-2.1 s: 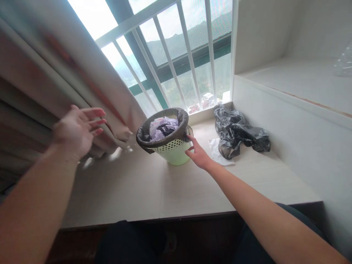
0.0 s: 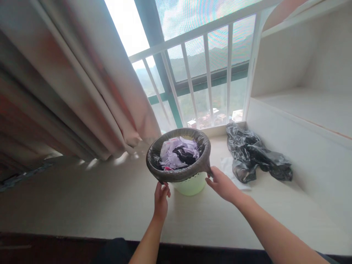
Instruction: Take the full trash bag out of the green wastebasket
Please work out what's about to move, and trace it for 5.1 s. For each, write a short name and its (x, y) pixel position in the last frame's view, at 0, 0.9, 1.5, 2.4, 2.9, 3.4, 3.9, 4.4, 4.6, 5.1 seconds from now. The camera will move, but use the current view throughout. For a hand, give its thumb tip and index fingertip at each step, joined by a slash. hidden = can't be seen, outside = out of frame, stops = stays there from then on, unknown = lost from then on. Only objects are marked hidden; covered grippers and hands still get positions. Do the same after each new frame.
left hand: (169, 185)/(167, 187) (171, 191)/(168, 188) (171, 192)/(168, 189) (170, 192)/(168, 190) (170, 192)/(168, 190) (170, 192)/(168, 190) (171, 192)/(167, 191) (170, 193)/(167, 192) (168, 193)/(166, 192) (161, 189)/(160, 189)
right hand: (207, 179)/(207, 177) (207, 180)/(208, 180) (208, 181)/(208, 180) (208, 181)/(209, 180) (208, 181)/(209, 180) (208, 181)/(209, 180) (208, 181)/(209, 181) (210, 182)/(210, 181) (210, 181)/(210, 181) (216, 176)/(212, 173)

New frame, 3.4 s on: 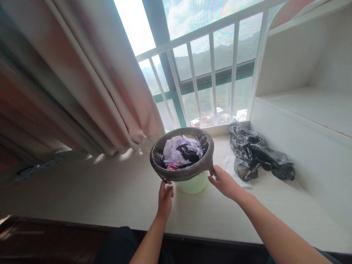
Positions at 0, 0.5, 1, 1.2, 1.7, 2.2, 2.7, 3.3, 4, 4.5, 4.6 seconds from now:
left hand: (173, 186)/(170, 184) (174, 186)/(170, 185) (173, 187)/(170, 186) (171, 187)/(169, 186) (164, 182)/(163, 182) (170, 185)/(168, 180) (170, 186)/(167, 182) (171, 187)/(169, 182) (172, 188)/(169, 184) stops
right hand: (209, 177)/(210, 176) (210, 177)/(211, 177) (212, 178)/(211, 177) (211, 177)/(211, 177) (217, 172)/(214, 170) (214, 176)/(212, 171) (214, 181)/(212, 173) stops

